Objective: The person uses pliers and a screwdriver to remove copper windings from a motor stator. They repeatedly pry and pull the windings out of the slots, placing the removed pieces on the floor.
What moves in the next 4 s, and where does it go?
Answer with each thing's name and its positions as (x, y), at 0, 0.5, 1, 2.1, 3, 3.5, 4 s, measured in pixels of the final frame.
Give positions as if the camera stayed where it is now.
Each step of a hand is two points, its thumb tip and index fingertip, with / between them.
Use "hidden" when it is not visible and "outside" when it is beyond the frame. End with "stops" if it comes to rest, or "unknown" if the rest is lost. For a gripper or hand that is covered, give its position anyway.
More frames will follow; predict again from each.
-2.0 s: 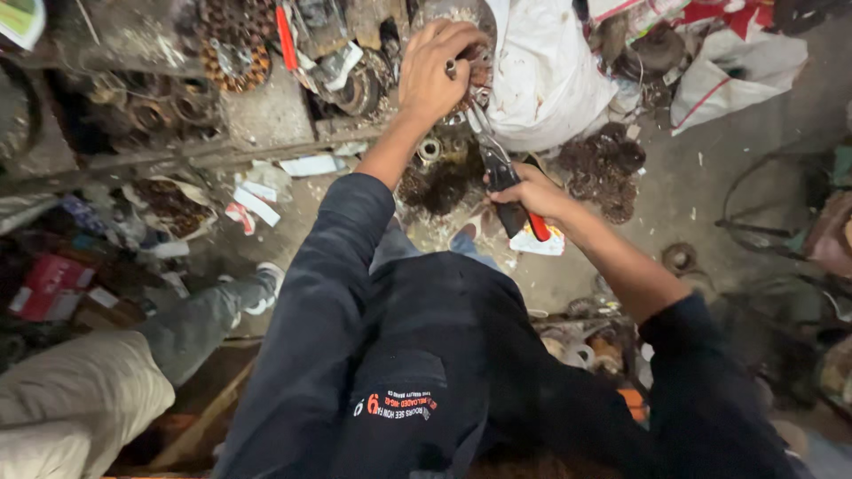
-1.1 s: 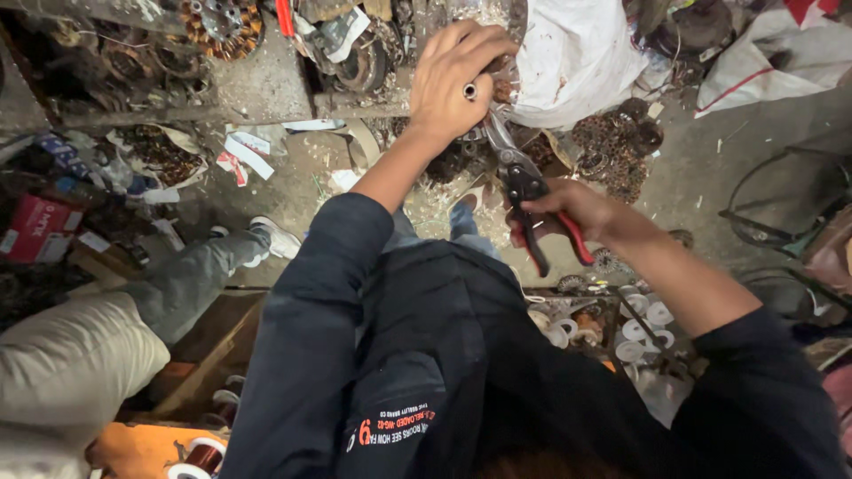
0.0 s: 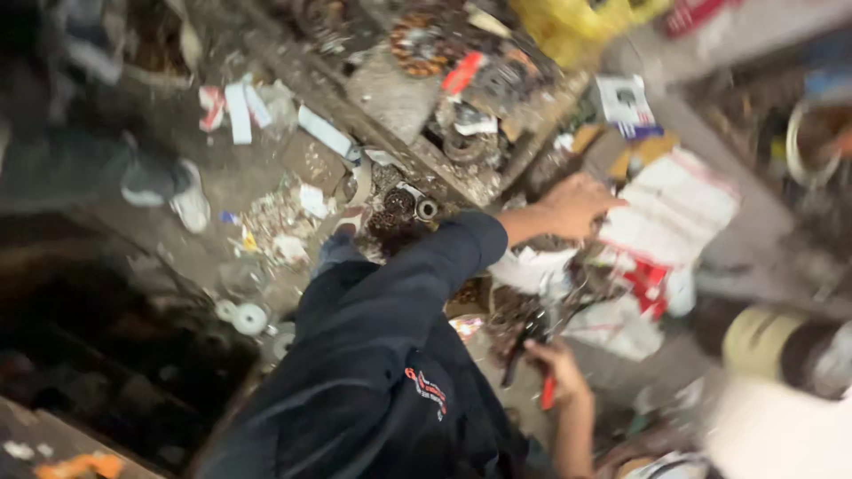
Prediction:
red and black handled pliers: (534, 333) (552, 181) (554, 182) hidden hidden hidden hidden
green handled screwdriver: hidden hidden hidden outside outside (154, 363) (480, 292)
round rusty motor stator with shaft: (592, 224) hidden hidden hidden hidden (473, 222) (473, 222)
left hand: (591, 234)/(623, 204) (374, 296)/(371, 284) (320, 321)/(320, 309) outside outside (180, 387)/(170, 377) (433, 274)/(442, 260)
right hand: (526, 342)/(521, 329) (548, 181)/(566, 167) (481, 189)/(482, 177) (301, 294)/(314, 293) (349, 345)/(355, 345) (263, 311)/(253, 303) (474, 293)/(477, 282)

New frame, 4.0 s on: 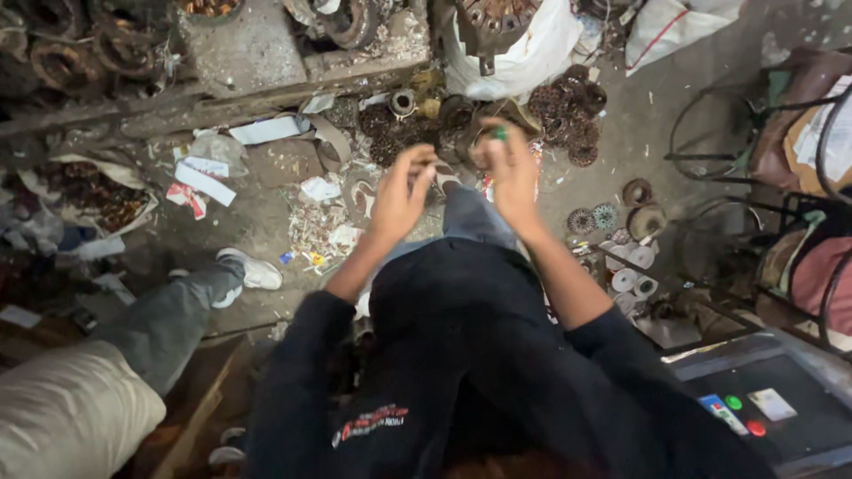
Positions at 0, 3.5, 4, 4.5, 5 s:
green handled screwdriver: (498, 134) (501, 47) (480, 54) (478, 57) (472, 57)
round rusty motor stator with shaft: (498, 13) (483, 12) (464, 7) stops
left hand: (434, 167)/(429, 143) outside outside unknown
right hand: (493, 143)/(486, 127) (497, 81)/(496, 36) (483, 66)/(485, 38) (468, 63)/(478, 62) (470, 57)/(478, 59)

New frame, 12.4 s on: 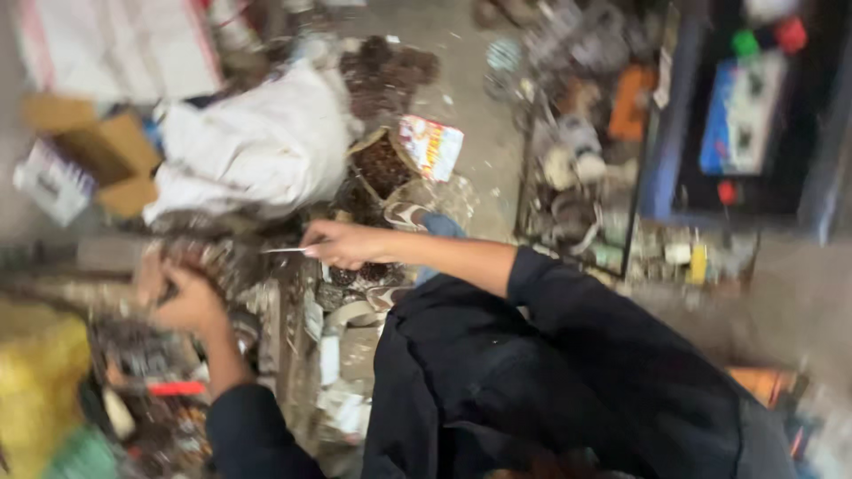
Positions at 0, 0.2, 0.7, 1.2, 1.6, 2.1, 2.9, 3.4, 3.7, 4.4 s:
red and black handled pliers: hidden hidden hidden hidden (200, 461) (195, 406) (311, 252) (362, 197) (368, 208) (346, 194)
green handled screwdriver: (306, 249) (426, 160) (650, 128) hidden hidden hidden hidden hidden hidden hidden
round rusty motor stator with shaft: (193, 273) (190, 242) (201, 252) (232, 238) (253, 228) (253, 228) (253, 228) (253, 228) (278, 237) (280, 229)
left hand: (170, 262)/(164, 260) (143, 243)/(129, 268) (145, 258)/(131, 249) unknown
right hand: (316, 246)/(316, 245) (427, 169)/(427, 160) (648, 123)/(673, 118) (464, 119)/(456, 111) (410, 171)/(399, 170) (451, 190)/(444, 188) (347, 289)/(316, 235) (387, 211)/(382, 209) (381, 217)/(388, 218) (370, 202)/(378, 206)

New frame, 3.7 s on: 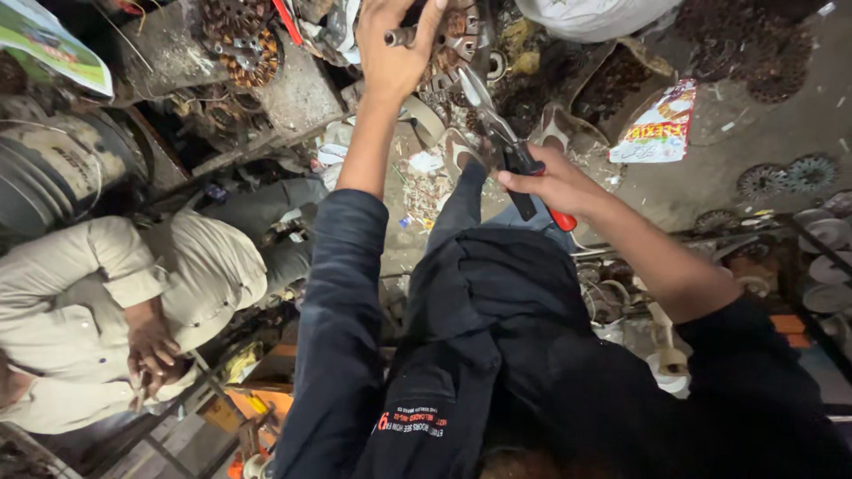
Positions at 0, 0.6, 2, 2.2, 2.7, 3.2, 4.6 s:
red and black handled pliers: (513, 153) (525, 124) (557, 120) (561, 87) (550, 97) (541, 124) (563, 115)
round rusty motor stator with shaft: (433, 33) (445, 41) (469, 40) outside (447, 17) (462, 38) (451, 51)
left hand: outside (440, 15)/outside (468, 21)/outside (486, 35)/outside (455, 11)/outside (468, 28)/outside (465, 23)/outside
right hand: (505, 176)/(507, 175) (522, 158)/(520, 160) (570, 150)/(588, 139) (577, 133)/(593, 106) (571, 119)/(594, 98) (554, 148)/(571, 137) (576, 143)/(601, 128)

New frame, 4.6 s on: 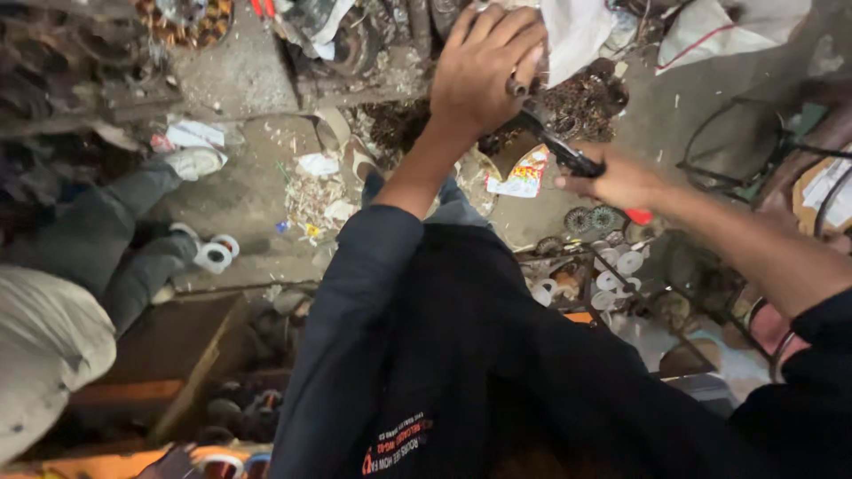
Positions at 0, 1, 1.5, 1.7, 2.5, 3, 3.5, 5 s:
red and black handled pliers: (570, 156) (578, 148) (592, 127) (585, 140) hidden hidden hidden (563, 150)
round rusty motor stator with shaft: (510, 69) (528, 50) (517, 38) (533, 44) outside hidden hidden (507, 67)
left hand: (541, 47)/(544, 23) (557, 25)/outside (544, 23)/outside (558, 33)/outside outside outside (669, 127)/(691, 94) (522, 45)/(533, 26)
right hand: (564, 182)/(577, 172) (584, 166)/(597, 141) (577, 162)/(589, 143) (573, 163)/(586, 146) (478, 19)/(503, 17) unknown

